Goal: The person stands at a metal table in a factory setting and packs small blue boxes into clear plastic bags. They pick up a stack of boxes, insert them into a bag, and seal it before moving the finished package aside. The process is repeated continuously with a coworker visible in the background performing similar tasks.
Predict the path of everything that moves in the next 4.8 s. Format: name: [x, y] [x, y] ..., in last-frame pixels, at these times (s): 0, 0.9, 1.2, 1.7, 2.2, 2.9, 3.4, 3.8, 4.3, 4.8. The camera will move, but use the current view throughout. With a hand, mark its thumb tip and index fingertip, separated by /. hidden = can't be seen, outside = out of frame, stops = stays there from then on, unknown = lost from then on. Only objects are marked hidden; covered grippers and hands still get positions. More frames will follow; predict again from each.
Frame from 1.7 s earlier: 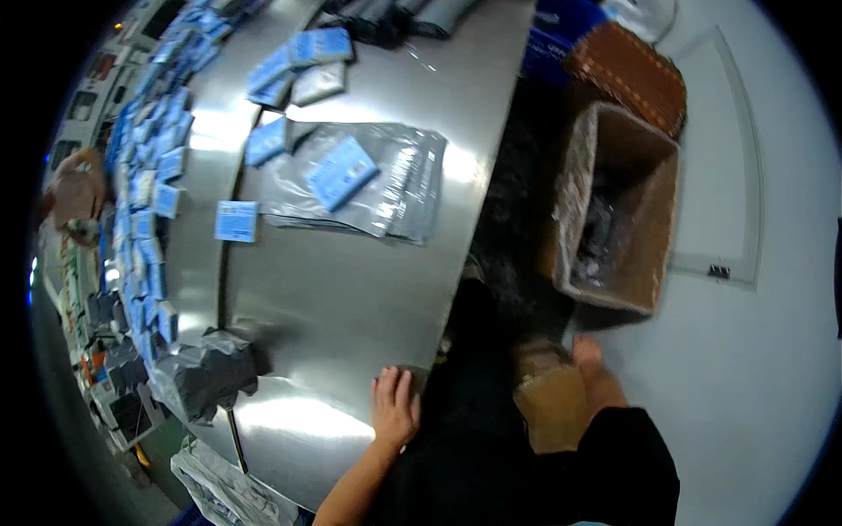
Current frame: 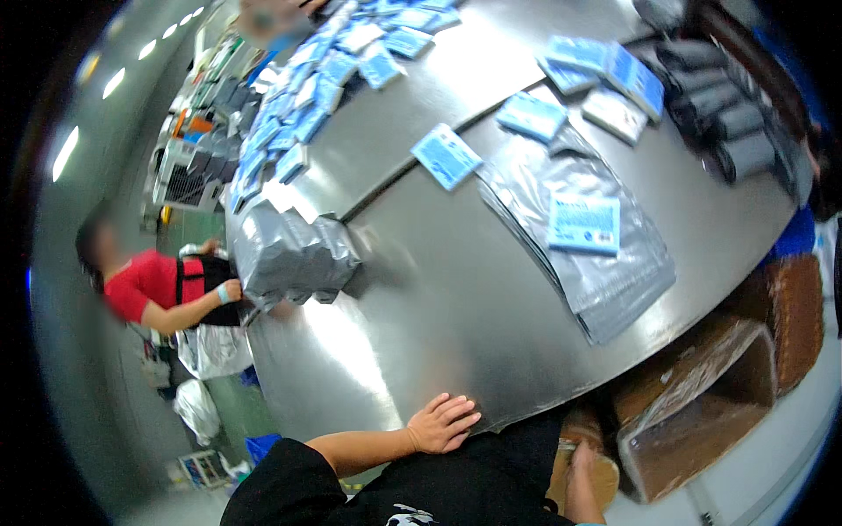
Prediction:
long-handled metal dustpan: hidden hidden hidden [311, 493] [311, 493] [311, 493] [311, 493] [309, 487] [310, 493] [251, 495]
left hand: [465, 436]/[479, 416] [430, 439]/[423, 430] [426, 498]/[430, 494] [433, 514]/[439, 512] [346, 512]/[352, 510] [317, 519]/[322, 519] [295, 507]/[298, 507] [276, 498]/[276, 501] [272, 505]/[279, 507] [223, 495]/[229, 496]
right hand: [581, 439]/[588, 446] [442, 386]/[434, 372] [393, 365]/[383, 339] [393, 357]/[391, 337] [286, 432]/[275, 423] [328, 437]/[331, 429] [277, 452]/[280, 450] [283, 490]/[284, 491] [270, 498]/[274, 498] [295, 507]/[301, 507]

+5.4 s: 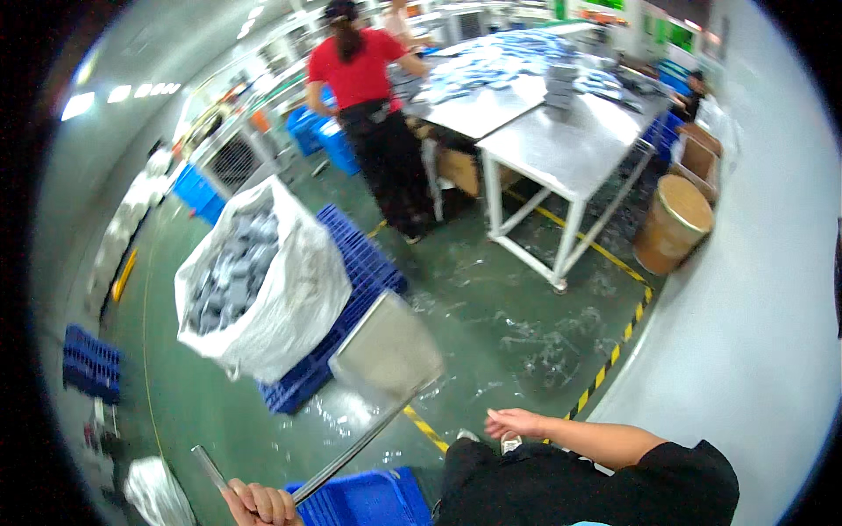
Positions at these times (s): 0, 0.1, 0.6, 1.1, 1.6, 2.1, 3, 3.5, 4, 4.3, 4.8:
long-handled metal dustpan: [387, 352] [493, 272] [650, 242] [699, 230] [695, 90] [608, 46] [514, 23] [484, 37] [485, 37] [489, 38] outside
left hand: [221, 485]/[249, 502] [254, 413]/[283, 437] [515, 213]/[511, 236] [597, 198]/[589, 201] [659, 160]/[664, 170] [636, 142]/[633, 148] [599, 127]/[586, 124] stops
right hand: [496, 408]/[489, 423] [521, 355]/[488, 371] [637, 267]/[630, 268] [692, 204]/[690, 209] [675, 123]/[669, 125] [654, 92]/[654, 99] [549, 44]/[550, 49] [518, 50]/[520, 56] [519, 50]/[522, 56] [525, 52]/[528, 58] [544, 33]/[547, 39]

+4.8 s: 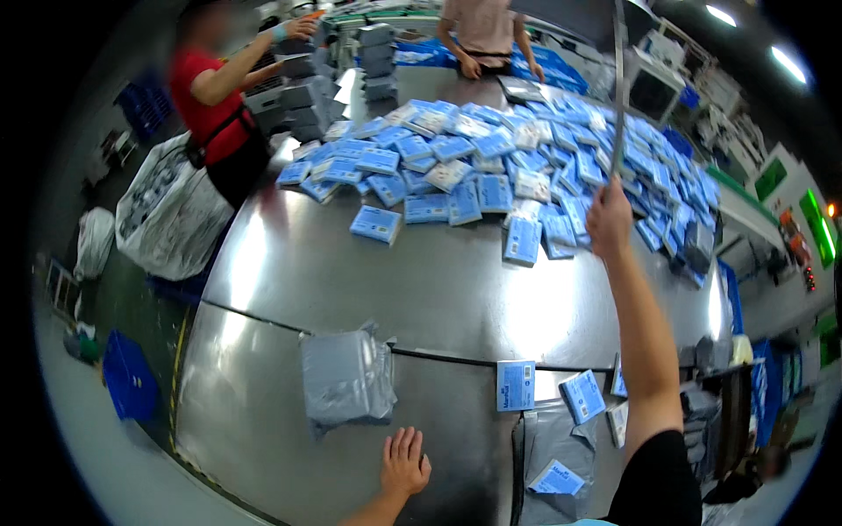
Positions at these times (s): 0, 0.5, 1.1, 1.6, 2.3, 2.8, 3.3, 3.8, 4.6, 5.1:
long-handled metal dustpan: [608, 18] outside [100, 418] [133, 465] [138, 442] [132, 432] [131, 436] [128, 437] hidden hidden
left hand: [425, 460]/[417, 435] [435, 448]/[432, 427] [211, 520]/[214, 522] unknown
right hand: [612, 178]/[600, 198] [594, 511]/[564, 523] outside [166, 478]/[167, 474] [151, 430]/[153, 430] [132, 416]/[135, 412] [132, 421]/[134, 418] [135, 432]/[136, 430] [170, 475]/[172, 477] [215, 525]/[218, 525]

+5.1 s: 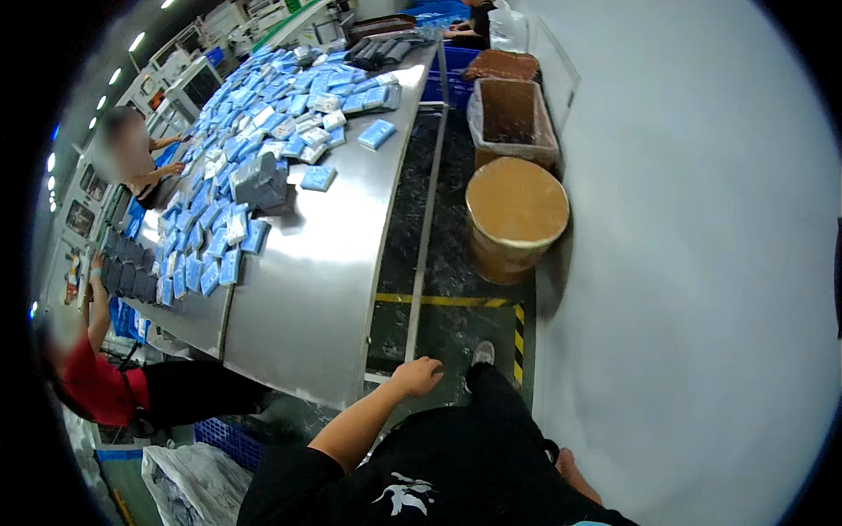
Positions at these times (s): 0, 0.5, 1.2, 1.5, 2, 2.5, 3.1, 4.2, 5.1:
round brown cardboard drum: [516, 217] [519, 207] [514, 188] [511, 160] hidden hidden hidden hidden hidden
stack of flat gray plastic bags: hidden [380, 101] [380, 101] [380, 101] [380, 101] [380, 101] [380, 101] [382, 109] [378, 118]
blue and white tissue pack: hidden hidden [377, 96] [377, 96] [377, 96] [377, 96] [377, 96] [377, 96] [377, 128]
blue and white tissue pack: hidden hidden [355, 103] [355, 103] [355, 103] [355, 103] [355, 103] [355, 103] [355, 130]
left hand: [440, 378]/[438, 367] [398, 275]/[397, 268] [379, 194]/[375, 190] [375, 192]/[370, 194] [375, 179]/[358, 183] [371, 173]/[356, 175] [364, 172]/[350, 176] [368, 127]/[361, 140] [366, 156]/[368, 169]
right hand: [547, 461]/[549, 459] [542, 236]/[546, 239] [503, 181]/[507, 183] [466, 126]/[468, 126] [424, 73]/[426, 67] [413, 75]/[412, 71] [410, 79]/[409, 76] [367, 98]/[377, 97] [376, 126]/[377, 125]

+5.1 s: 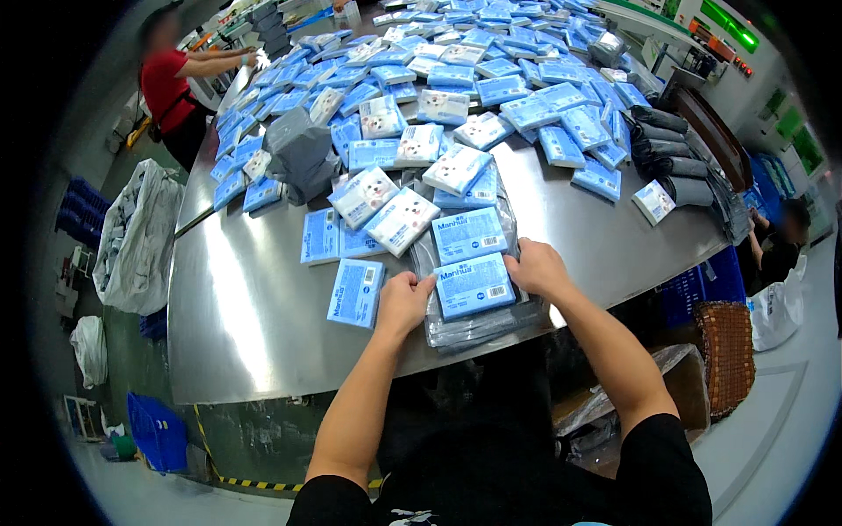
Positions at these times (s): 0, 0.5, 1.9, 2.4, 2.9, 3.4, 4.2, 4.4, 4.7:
stack of flat gray plastic bags: [476, 289] [465, 256] stops
blue and white tissue pack: [474, 285] [467, 287] [470, 238] [462, 235] [341, 272] [343, 294] [324, 308] [325, 302] [384, 298]
blue and white tissue pack: [468, 234] [469, 232] [466, 255] [448, 229] [351, 260] [351, 277] [332, 291] [329, 288] [388, 282]
blue and white tissue pack: [401, 221] [401, 221] [393, 246] [357, 290] [355, 290] [359, 324] [346, 337] [344, 331] [403, 336]
blue and white tissue pack: [355, 292] [355, 292] [355, 292] [371, 311] [348, 278] [353, 309] [337, 320] [335, 317] [392, 310]
blue and white tissue pack: [320, 235] [320, 235] [320, 235] [320, 235] [320, 235] [321, 235] [327, 278] [326, 276] [384, 268]
left hand: [434, 279]/[420, 291] [436, 276]/[429, 257] [401, 253]/[375, 229] [371, 295]/[350, 283] [337, 293]/[329, 262] [327, 249]/[313, 249] [361, 349]/[339, 298] [361, 353]/[344, 307] [384, 367]/[376, 292]
right hand: [507, 260]/[520, 254] [476, 311]/[480, 255] [483, 266]/[489, 233] [456, 239]/[473, 212] [361, 309]/[374, 247] [376, 328]/[370, 272] [368, 353]/[346, 256] [359, 352]/[347, 260] [411, 350]/[410, 270]

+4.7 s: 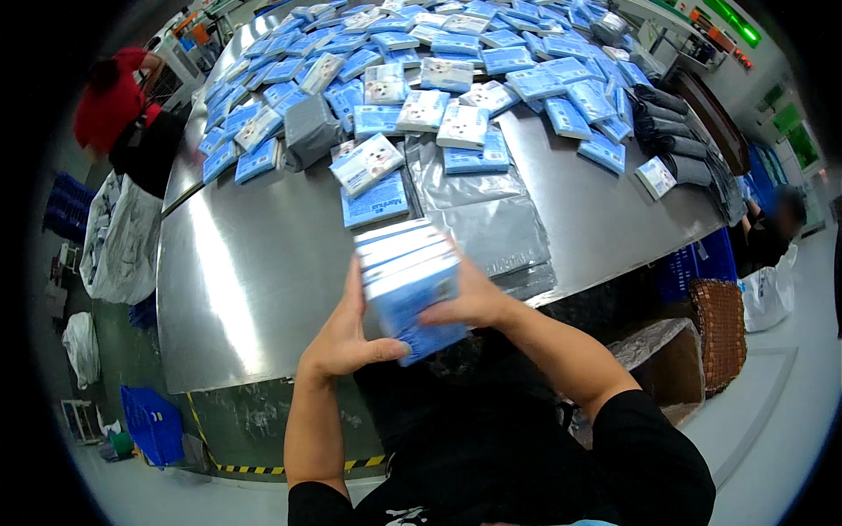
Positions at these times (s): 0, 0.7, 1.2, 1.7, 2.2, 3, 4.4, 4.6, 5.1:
single gray plastic bag: [484, 214] [486, 217] [483, 211] [476, 211] [489, 206] [499, 203] [513, 189] [559, 150] [471, 182]
blue and white tissue pack: [405, 263] [592, 250] [577, 237] [555, 246] [501, 257] [515, 254] [549, 237] [556, 240] hidden
blue and white tissue pack: [400, 249] [577, 245] [562, 232] hidden hidden hidden hidden hidden hidden
blue and white tissue pack: [418, 305] [623, 259] [609, 246] [558, 252] [502, 237] hidden hidden hidden hidden
blue and white tissue pack: [410, 276] [607, 254] [592, 242] hidden hidden hidden hidden hidden hidden
blue and white tissue pack: [393, 234] [555, 240] [540, 228] hidden hidden hidden hidden hidden hidden
left hand: [399, 339]/[386, 260] [498, 264]/[514, 252] [492, 264]/[510, 251] [472, 243]/[474, 237] [488, 217]/[479, 216] [490, 233]/[495, 225] [505, 255]/[504, 241] [511, 242]/[516, 225] [470, 242]/[460, 233]
right hand: [428, 319]/[419, 236] [616, 252]/[588, 226] [614, 240]/[581, 212] [567, 246]/[555, 206] [512, 292]/[516, 220] [505, 245]/[533, 179] [548, 208]/[574, 169] [563, 208]/[606, 150] [490, 277]/[495, 205]

